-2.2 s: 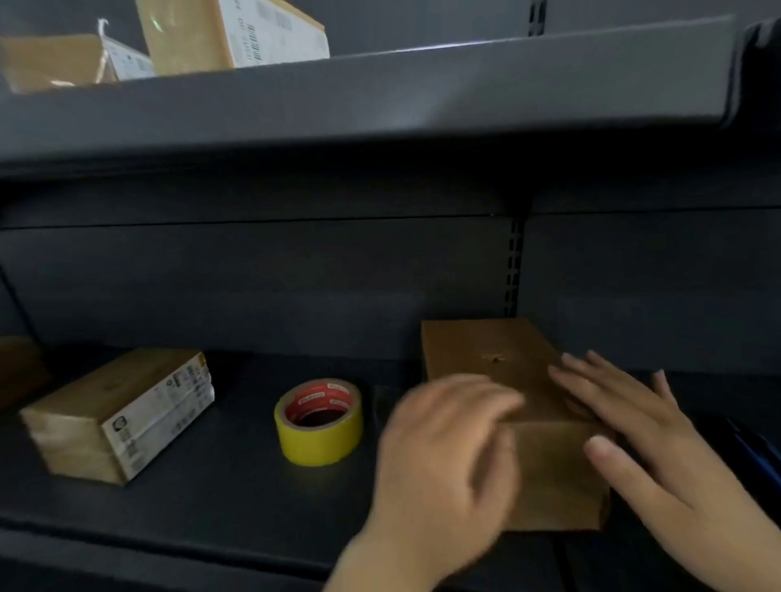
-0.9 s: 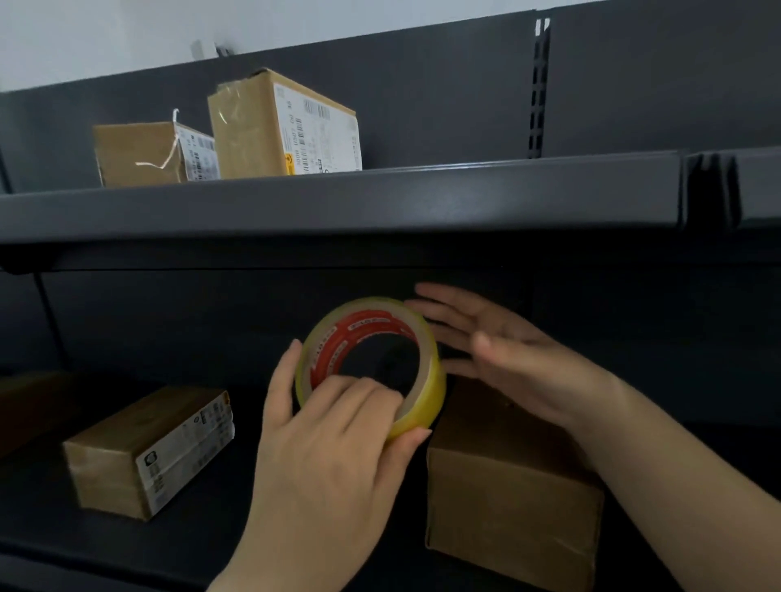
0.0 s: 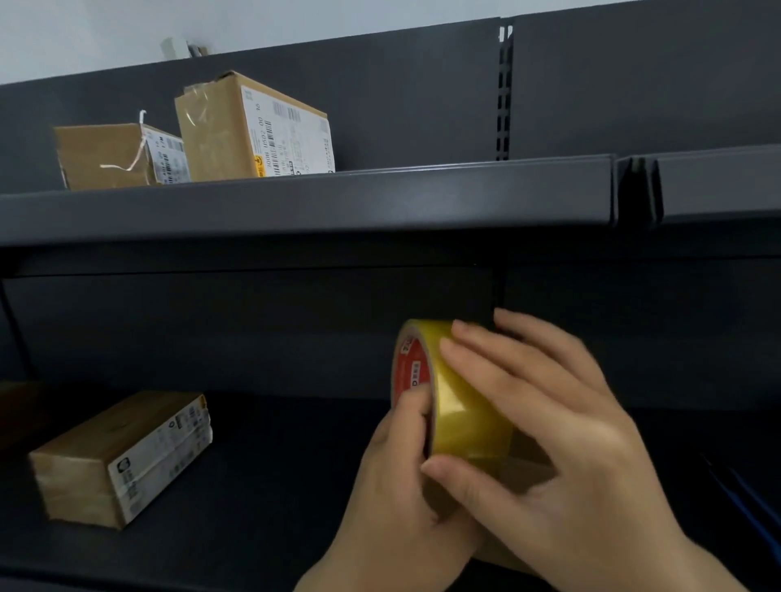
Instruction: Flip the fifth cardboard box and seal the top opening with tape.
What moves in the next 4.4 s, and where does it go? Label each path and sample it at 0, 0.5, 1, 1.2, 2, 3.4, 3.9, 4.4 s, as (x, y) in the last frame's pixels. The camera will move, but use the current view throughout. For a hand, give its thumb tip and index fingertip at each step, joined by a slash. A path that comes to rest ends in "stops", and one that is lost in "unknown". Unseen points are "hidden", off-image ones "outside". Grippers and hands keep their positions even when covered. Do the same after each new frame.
yellow tape roll: (449, 393) (455, 405) (444, 415) (446, 416) (442, 419) (443, 405) (447, 419) (455, 428)
left hand: (517, 493)/(493, 392) (521, 491)/(538, 416) (492, 506)/(493, 437) (492, 515)/(496, 437) (477, 517)/(485, 437) (469, 503)/(483, 431) (491, 525)/(489, 449) (513, 534)/(511, 479)
right hand: (426, 458)/(434, 332) (483, 411)/(476, 362) (466, 429)/(473, 410) (485, 431)/(478, 385) (473, 433)/(473, 423) (475, 424)/(480, 392) (494, 428)/(488, 403) (497, 427)/(478, 404)

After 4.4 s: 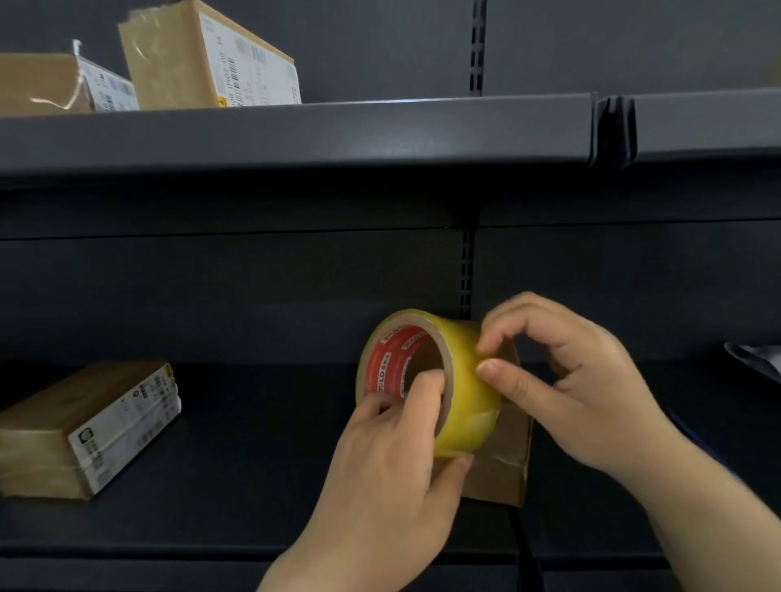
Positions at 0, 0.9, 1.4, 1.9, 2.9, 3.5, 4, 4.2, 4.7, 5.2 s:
yellow tape roll: (430, 382) (427, 386) (419, 370) (412, 361) (402, 347) (414, 365) (411, 380) (404, 378) (409, 382) (411, 392)
left hand: (490, 459)/(491, 406) (475, 471)/(469, 400) (461, 450)/(465, 384) (453, 440)/(465, 378) (433, 428)/(450, 370) (468, 442)/(464, 381) (466, 457)/(465, 400) (461, 450)/(452, 395) (467, 449)/(461, 406) (472, 465)/(471, 417)
right hand: (477, 362)/(459, 343) (476, 368)/(467, 363) (459, 390)/(461, 344) (437, 381)/(443, 334) (423, 377)/(437, 359) (453, 357)/(448, 340) (448, 358)/(448, 364) (443, 360)/(442, 361) (447, 369)/(441, 356) (446, 363)/(451, 379)

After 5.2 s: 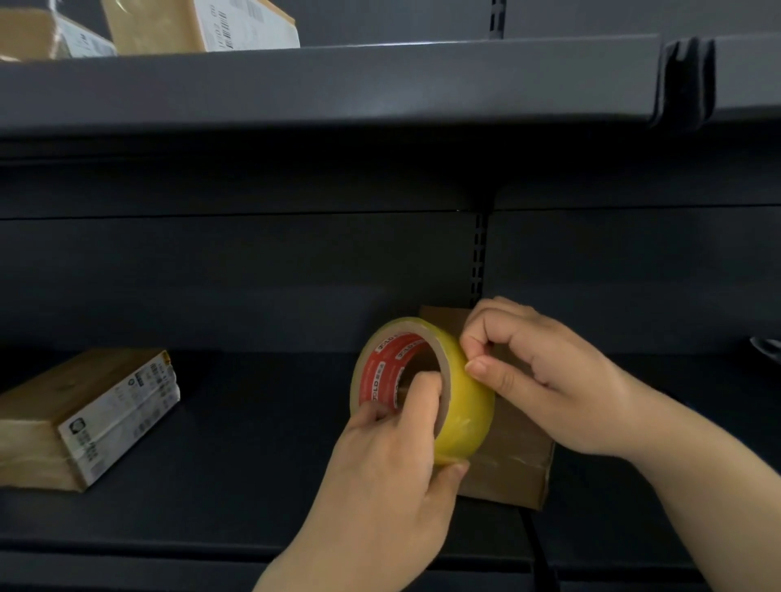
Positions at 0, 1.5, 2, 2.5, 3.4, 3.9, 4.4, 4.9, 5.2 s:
yellow tape roll: (422, 391) (446, 398) (430, 359) (451, 365) (459, 421) (502, 470) (492, 474) (482, 471) (470, 473)
left hand: (488, 470)/(492, 423) (526, 467)/(520, 408) (507, 420)/(472, 328) (535, 414)/(502, 330) (507, 432)/(504, 360) (532, 449)/(537, 414) (520, 472)/(509, 415) (514, 469)/(499, 410) (497, 471)/(497, 426)
right hand: (462, 360)/(468, 377) (488, 361)/(482, 363) (516, 320)/(493, 249) (486, 311)/(473, 300) (488, 289)/(471, 288) (479, 284)/(477, 280) (472, 299)/(471, 297) (471, 305)/(469, 300) (473, 304)/(473, 295)

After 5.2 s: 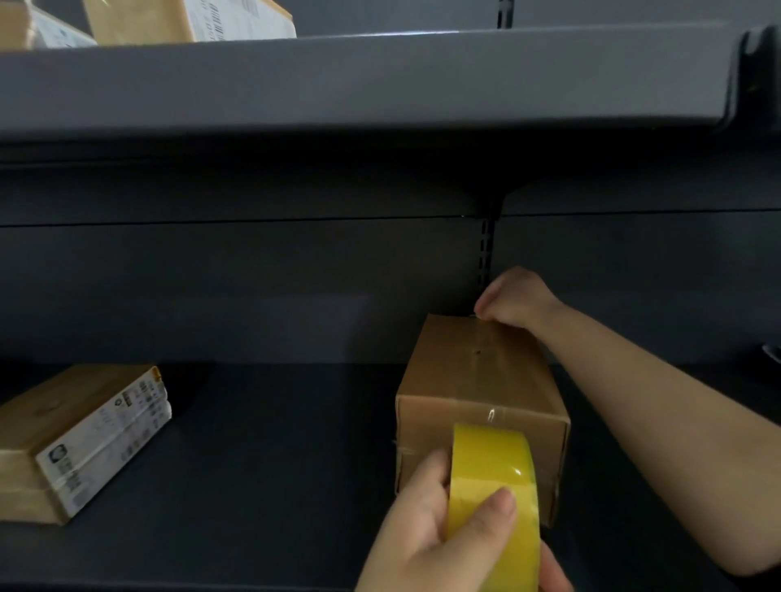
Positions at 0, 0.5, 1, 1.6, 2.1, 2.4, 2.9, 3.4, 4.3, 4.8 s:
yellow tape roll: (493, 515) (464, 513) (449, 515) (435, 558) outside outside (334, 553) (431, 487) outside outside
brown cardboard box with shipping label: (482, 405) (482, 405) (463, 409) (462, 436) (434, 487) (419, 496) (438, 382) (496, 376) (526, 417) (547, 479)
left hand: (525, 517)/(519, 458) (500, 478)/(502, 457) (477, 525)/(493, 482) (468, 549)/(482, 492) outside/(365, 517) outside/(328, 546) (350, 550)/(389, 480) (462, 467)/(484, 458) (582, 537)/(586, 559) (462, 588)/(495, 575)
right hand: (479, 313)/(478, 304) (472, 293)/(462, 286) (490, 333)/(463, 324) (506, 309)/(496, 295) outside/(432, 463) outside/(435, 454) (456, 488)/(504, 302) (561, 291)/(561, 282) (593, 316)/(563, 358) outside/(586, 433)

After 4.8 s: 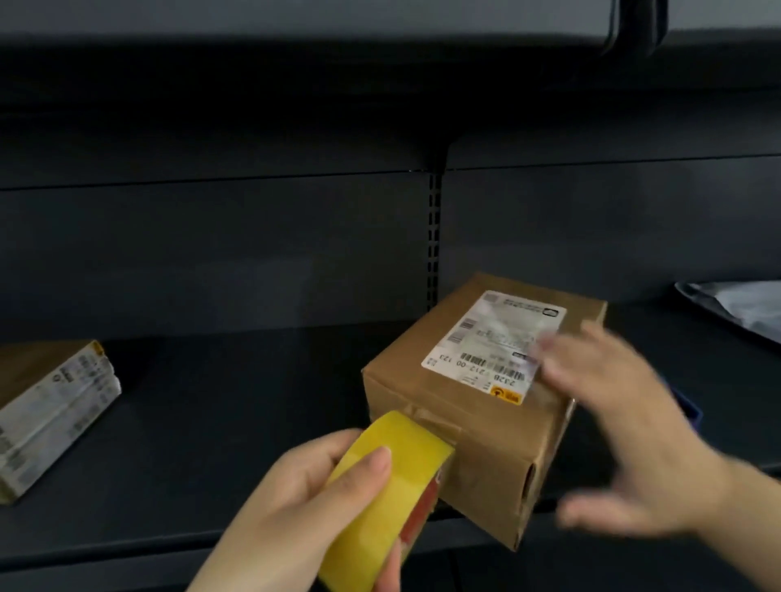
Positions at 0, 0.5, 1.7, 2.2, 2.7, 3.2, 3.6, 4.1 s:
yellow tape roll: (383, 507) (336, 498) (384, 435) (418, 491) (446, 513) (448, 463) (423, 445) (421, 423)
brown cardboard box with shipping label: (486, 397) (435, 401) (439, 323) (456, 360) (460, 378) (454, 358) (445, 354) (442, 345)
left hand: (403, 474)/(438, 472) (342, 454)/(371, 452) (435, 405)/(437, 425) (448, 454)/(456, 461) (485, 463)/(484, 466) (494, 469)/(474, 413) (454, 456)/(392, 348) (457, 428)/(436, 363)
right hand: (533, 487)/(518, 354) (455, 511)/(461, 369) (495, 232)/(486, 244) (499, 261)/(478, 300) (473, 235)/(508, 228) (408, 281)/(427, 264) (419, 262)/(428, 261) (416, 255)/(428, 250)

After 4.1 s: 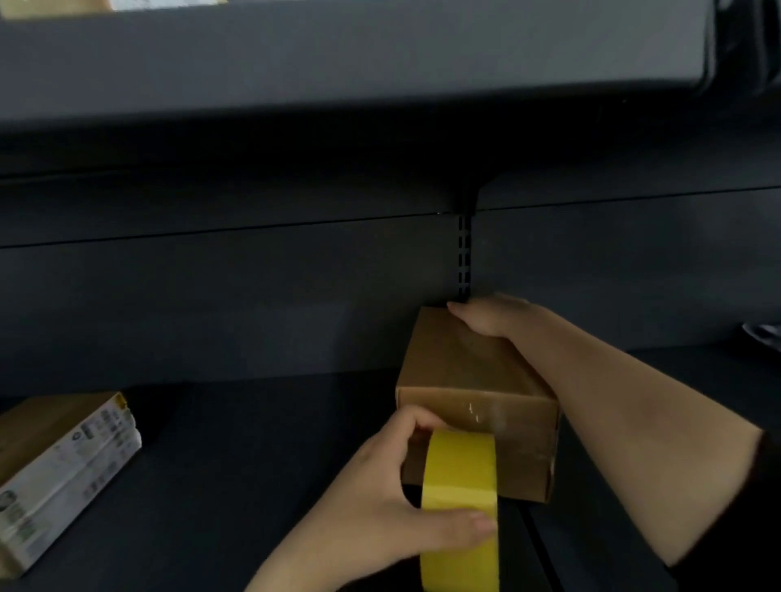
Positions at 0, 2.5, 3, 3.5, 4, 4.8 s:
yellow tape roll: (460, 518) (501, 510) (496, 515) (329, 514) (296, 458) (300, 464)
brown cardboard box with shipping label: (477, 398) (496, 395) (496, 395) (496, 395) (496, 395) (485, 398)
left hand: (507, 534)/(474, 436) (522, 467)/(497, 397) (521, 471)/(499, 414) (378, 450)/(347, 434) (362, 400)/(347, 373) (460, 414)/(425, 376)
right hand: (445, 298)/(457, 292) (655, 442)/(619, 406) (472, 391)/(442, 343) (470, 450)/(433, 362) (468, 516)/(439, 339) (529, 420)/(525, 391)

